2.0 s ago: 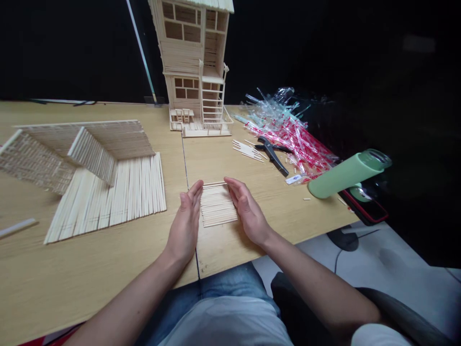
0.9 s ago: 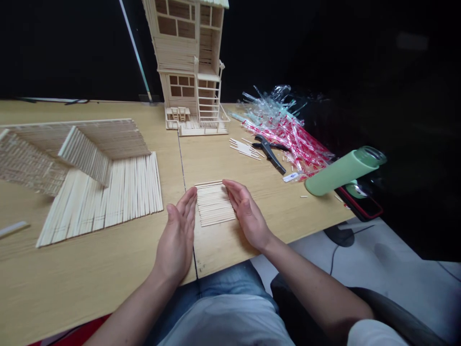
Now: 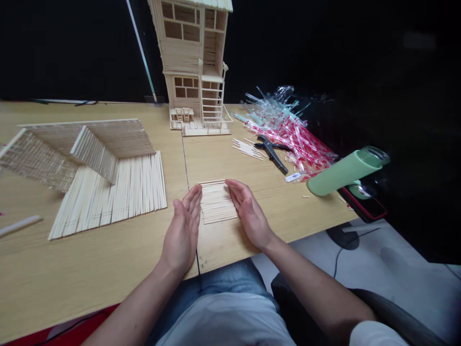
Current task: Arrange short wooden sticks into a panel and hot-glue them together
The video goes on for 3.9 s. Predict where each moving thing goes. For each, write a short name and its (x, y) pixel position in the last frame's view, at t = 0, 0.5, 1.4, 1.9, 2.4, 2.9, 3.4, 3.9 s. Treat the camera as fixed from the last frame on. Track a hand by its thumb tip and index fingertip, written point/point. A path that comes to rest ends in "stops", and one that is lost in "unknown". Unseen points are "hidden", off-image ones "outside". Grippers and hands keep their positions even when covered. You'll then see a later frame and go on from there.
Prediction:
left hand: (174, 196)/(199, 185) (176, 196)/(200, 185) (176, 199)/(201, 188) (175, 211)/(200, 196) (175, 213)/(200, 198) (176, 216)/(201, 200) (178, 222)/(186, 203) (194, 241)/(197, 225)
right hand: (247, 197)/(230, 182) (248, 198)/(231, 184) (250, 205)/(233, 189) (251, 209)/(233, 191) (253, 210)/(236, 193) (251, 212)/(234, 195) (232, 221)/(234, 199) (218, 224)/(225, 193)

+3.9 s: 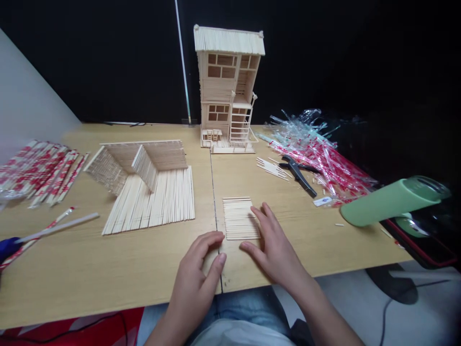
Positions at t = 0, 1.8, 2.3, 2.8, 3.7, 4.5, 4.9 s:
blue hot glue gun: (6, 250) (6, 250) outside (177, 253) (300, 228) (283, 215) (277, 207)
left hand: (222, 254)/(225, 238) outside outside unknown

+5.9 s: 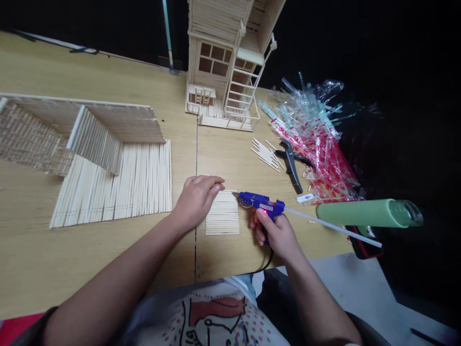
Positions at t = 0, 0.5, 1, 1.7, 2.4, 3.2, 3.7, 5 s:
blue hot glue gun: (261, 204) (264, 210) (264, 218) (265, 225) (267, 233) (268, 241) (268, 243) (270, 256)
right hand: (258, 210)/(255, 226) (259, 215)/(259, 233) (260, 223)/(259, 243) (261, 231)/(255, 246) (262, 239)/(262, 260) (264, 248)/(260, 261) (263, 250)/(262, 268) (265, 264)/(266, 281)

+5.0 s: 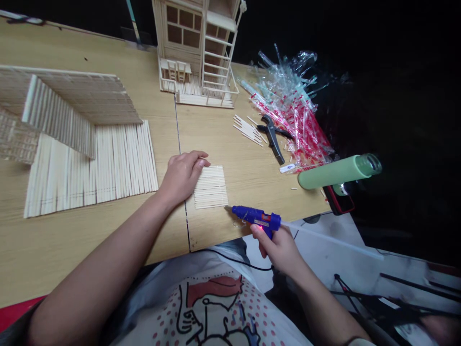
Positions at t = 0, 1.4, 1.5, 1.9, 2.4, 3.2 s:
blue hot glue gun: (256, 219) (236, 171) (236, 171) (238, 173) (240, 178) (241, 186)
right hand: (252, 225)/(254, 241) (233, 174)/(236, 191) (233, 174)/(236, 192) (233, 177)/(239, 196) (235, 182)/(238, 199) (237, 193)/(242, 211)

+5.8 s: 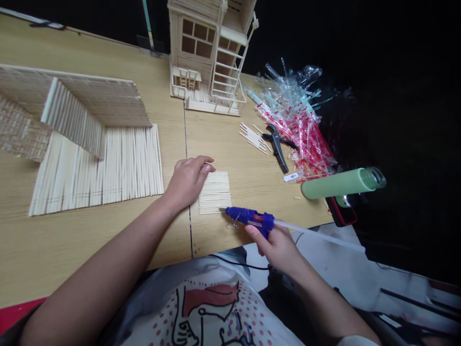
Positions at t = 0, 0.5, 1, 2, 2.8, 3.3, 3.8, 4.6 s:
blue hot glue gun: hidden hidden (257, 212) (235, 175) (236, 182) (238, 187) (239, 193) (241, 201)
left hand: (210, 165)/(216, 164) (210, 165)/(216, 163) (210, 165)/(215, 162) (201, 163)/(206, 160) stops

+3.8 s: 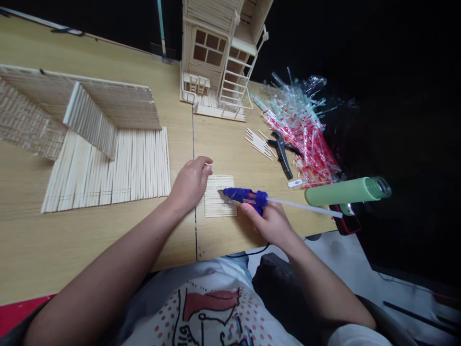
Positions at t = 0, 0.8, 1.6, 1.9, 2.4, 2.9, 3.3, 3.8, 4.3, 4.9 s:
blue hot glue gun: (246, 197) (247, 205) (248, 213) (248, 215) (248, 220) (248, 224) (249, 226) (260, 204) (238, 177) (235, 177)
right hand: (242, 203)/(240, 212) (244, 213)/(239, 216) (247, 221)/(238, 217) (246, 224)/(237, 218) (246, 228)/(240, 223) (245, 233)/(241, 229) (246, 235)/(241, 232) (256, 212)/(249, 213) (235, 183)/(231, 190) (231, 182)/(228, 187)

